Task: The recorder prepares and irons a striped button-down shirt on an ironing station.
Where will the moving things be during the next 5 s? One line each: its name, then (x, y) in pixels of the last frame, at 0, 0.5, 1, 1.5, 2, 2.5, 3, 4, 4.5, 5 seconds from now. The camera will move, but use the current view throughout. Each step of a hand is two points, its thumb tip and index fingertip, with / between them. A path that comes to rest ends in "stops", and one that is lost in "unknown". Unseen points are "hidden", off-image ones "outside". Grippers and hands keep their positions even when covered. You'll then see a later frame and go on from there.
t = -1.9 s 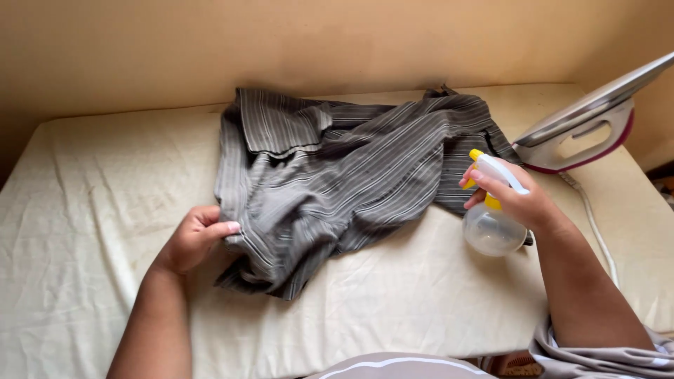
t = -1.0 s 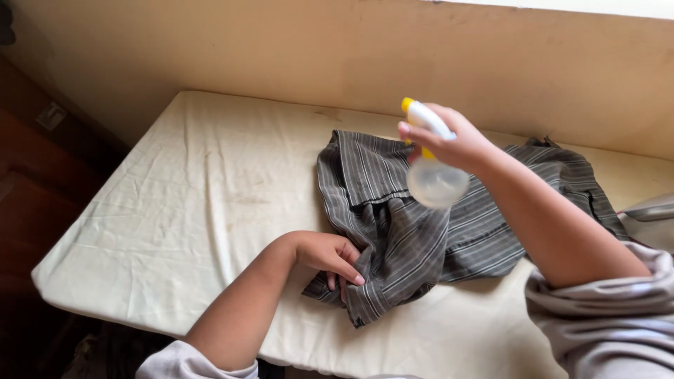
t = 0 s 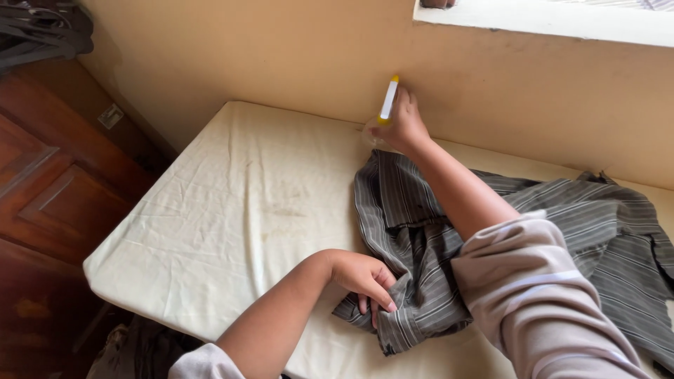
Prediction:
gray striped button-down shirt: (448, 240) (493, 250) (494, 243) (490, 240) (557, 252) (546, 250) (495, 258) (434, 252) stops
left hand: (388, 310)/(383, 312) (377, 309)/(381, 308) (365, 281)/(371, 287) (366, 273)/(388, 264) (552, 290)/(541, 235) (523, 244)/(514, 180) (449, 245)/(442, 244) (492, 148)/(488, 132) (486, 186)/(486, 167) (459, 173)/(476, 167)
right hand: (374, 131)/(395, 90) outside outside (512, 307)/(522, 300) (501, 334)/(593, 263) (655, 270)/(659, 269) (573, 297)/(588, 276) (650, 264)/(632, 263) (622, 278)/(624, 260) (658, 286)/outside

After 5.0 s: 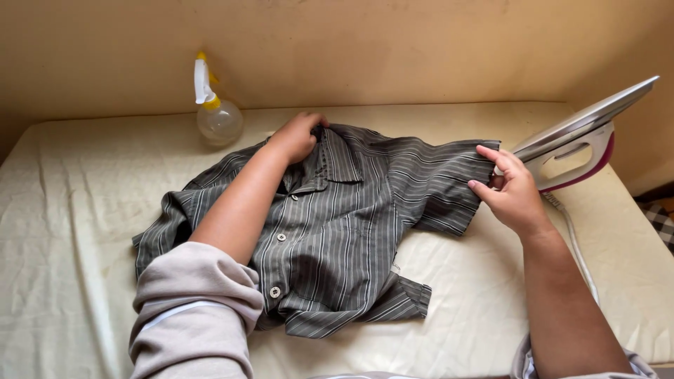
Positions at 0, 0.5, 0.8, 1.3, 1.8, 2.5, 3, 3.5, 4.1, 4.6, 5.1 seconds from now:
gray striped button-down shirt: (305, 223) (304, 206) (308, 212) (314, 204) (316, 204) (322, 210) (320, 211) (320, 214) (308, 230) stops
white and magenta clothes iron: (571, 147) (571, 147) (571, 147) (571, 147) (571, 147) (571, 147) (571, 147) (571, 147) (579, 154) (544, 166) (427, 200)
left hand: (310, 137)/(324, 127) (287, 94)/(292, 85) (293, 106)/(306, 103) (437, 236)/(436, 224) (455, 230)/(462, 224) (395, 153)/(397, 143) (404, 179)/(392, 137) (407, 188)/(392, 140) (388, 243)/(373, 201) stops
right hand: (475, 185)/(481, 146) (512, 197)/(503, 144) (466, 195)/(477, 158) (468, 184)/(474, 157) (471, 184)/(478, 150) (458, 237)/(460, 226) (427, 205)/(428, 177) (438, 197)/(473, 168) (604, 153)/(600, 154) (566, 151)/(575, 158) (421, 167)/(420, 154)

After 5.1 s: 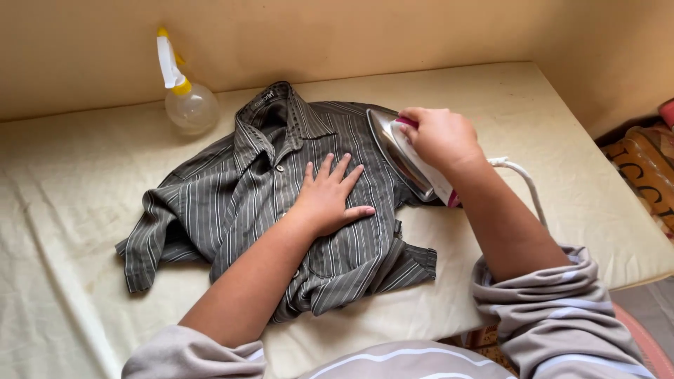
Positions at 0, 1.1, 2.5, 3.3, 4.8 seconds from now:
white and magenta clothes iron: (413, 158) (438, 147) (455, 148) (429, 146) (396, 147)
right hand: (403, 128)/(401, 116) (435, 116)/(434, 108) (455, 119)/(455, 113) (426, 116)/(427, 106) (392, 116)/(394, 110)

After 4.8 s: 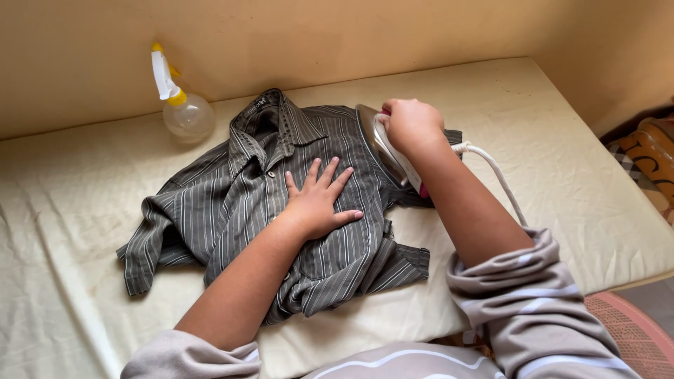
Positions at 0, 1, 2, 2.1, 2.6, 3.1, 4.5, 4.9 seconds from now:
white and magenta clothes iron: (392, 151) (429, 160) (463, 143) (464, 146) (473, 144) (486, 144) (398, 170) (414, 181)
right hand: (385, 120)/(387, 113) (426, 132)/(426, 122) (463, 107)/(470, 110) (463, 110)/(471, 111) (475, 107)/(483, 110) (485, 116)/(490, 111) (392, 143)/(411, 137) (405, 155)/(425, 149)

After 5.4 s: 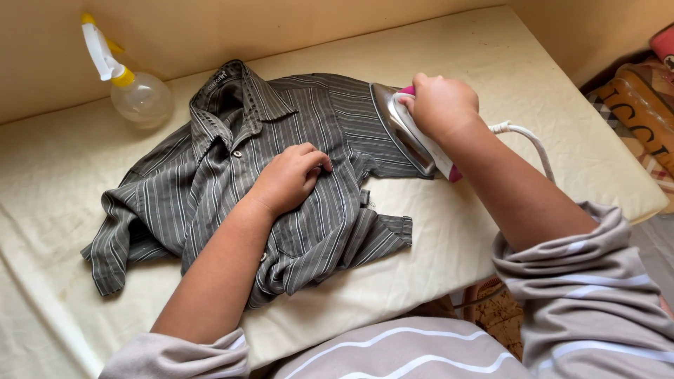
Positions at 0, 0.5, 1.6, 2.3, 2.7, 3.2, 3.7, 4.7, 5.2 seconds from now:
white and magenta clothes iron: (413, 132) (427, 117) (421, 130) (389, 121) (375, 107) (378, 130) (373, 137) (363, 137) (370, 151)
right hand: (404, 103)/(423, 98) (419, 80)/(443, 82) (406, 111)/(416, 97) (370, 100)/(382, 89) (361, 80)/(375, 70) (364, 102)/(380, 95) (361, 110)/(378, 104) (353, 109)/(375, 100) (361, 127)/(383, 117)

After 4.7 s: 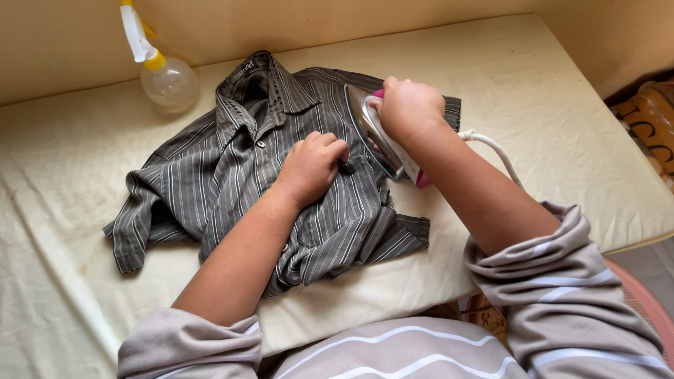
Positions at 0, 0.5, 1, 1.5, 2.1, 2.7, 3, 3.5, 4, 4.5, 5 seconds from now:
white and magenta clothes iron: (383, 134) (390, 148) (382, 126) (372, 114) (380, 118) (387, 133) (387, 104) (420, 125) (442, 124) (458, 114) (449, 130)
left hand: (335, 160)/(339, 160) (335, 158)/(338, 161) (334, 158)/(336, 160) (333, 159)/(337, 161) (333, 160)/(336, 161) (333, 163)/(336, 163) (332, 162)/(337, 163) (332, 162)/(337, 162) (332, 163)/(337, 162) (331, 161)/(336, 162) (343, 165)/(352, 155)
right hand: (376, 106)/(398, 98) (383, 123)/(405, 115) (372, 96)/(394, 89) (364, 85)/(384, 79) (370, 89)/(389, 81) (376, 104)/(395, 95) (378, 75)/(398, 69) (408, 95)/(428, 90) (435, 94)/(454, 89) (454, 86)/(474, 81) (436, 113)/(450, 104)

